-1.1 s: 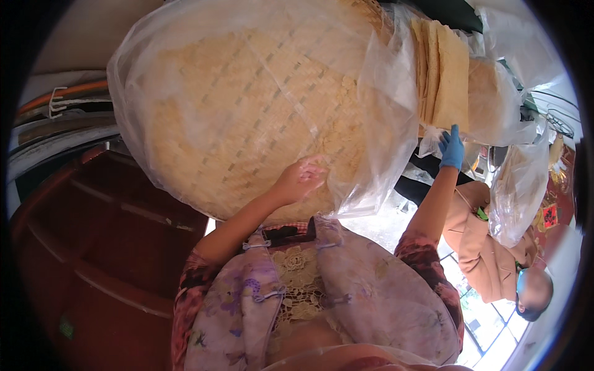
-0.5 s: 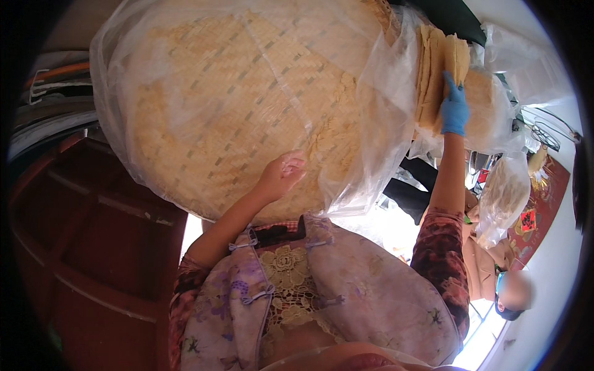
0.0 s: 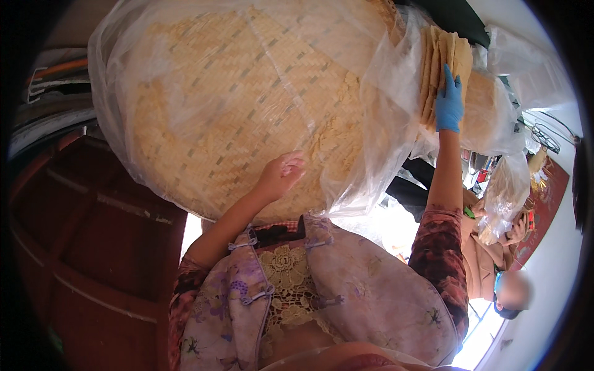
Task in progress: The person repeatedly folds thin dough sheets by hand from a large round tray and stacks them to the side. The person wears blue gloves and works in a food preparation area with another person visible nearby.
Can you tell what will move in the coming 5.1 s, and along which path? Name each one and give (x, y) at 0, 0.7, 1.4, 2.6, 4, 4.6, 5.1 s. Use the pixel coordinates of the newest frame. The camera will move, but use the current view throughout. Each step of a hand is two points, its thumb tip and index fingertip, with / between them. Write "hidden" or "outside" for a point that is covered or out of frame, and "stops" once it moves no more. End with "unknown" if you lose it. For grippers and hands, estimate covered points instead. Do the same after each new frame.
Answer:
left hand: (302, 172)/(301, 154) (299, 170)/(300, 153) (295, 169)/(294, 154) (291, 170)/(287, 155) (349, 249)/(346, 244) (387, 237)/(387, 233) (410, 229)/(410, 225)
right hand: (440, 86)/(443, 66) (436, 88)/(441, 80) (425, 84)/(437, 72) (433, 95)/(438, 76) (327, 260)/(328, 252) (388, 249)/(387, 245) (407, 234)/(407, 233)

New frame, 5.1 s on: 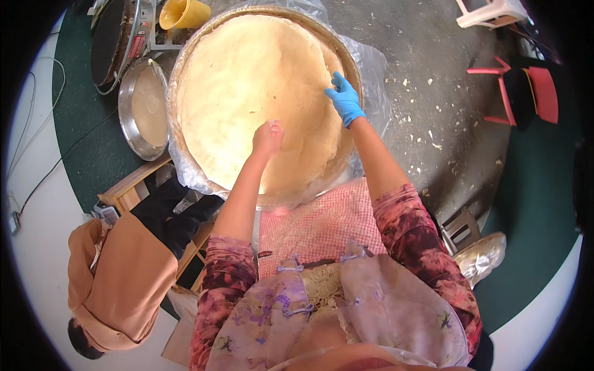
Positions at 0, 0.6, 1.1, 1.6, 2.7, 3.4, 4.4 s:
thin round dough sheets: (258, 102) (257, 103) (257, 101) (243, 109) (247, 99) (239, 116) (240, 115)
left hand: (282, 130)/(278, 124) (302, 61)/(314, 57) (308, 68)/(308, 70) (278, 81)/(276, 84) (292, 60)/(315, 51) (251, 92)/(249, 92) (243, 89)/(240, 92)
right hand: (325, 91)/(335, 75) (311, 84)/(313, 76) (339, 88)/(334, 80) (334, 79)/(328, 71) (301, 75)/(301, 73) (311, 66)/(324, 51) (287, 63)/(280, 62)

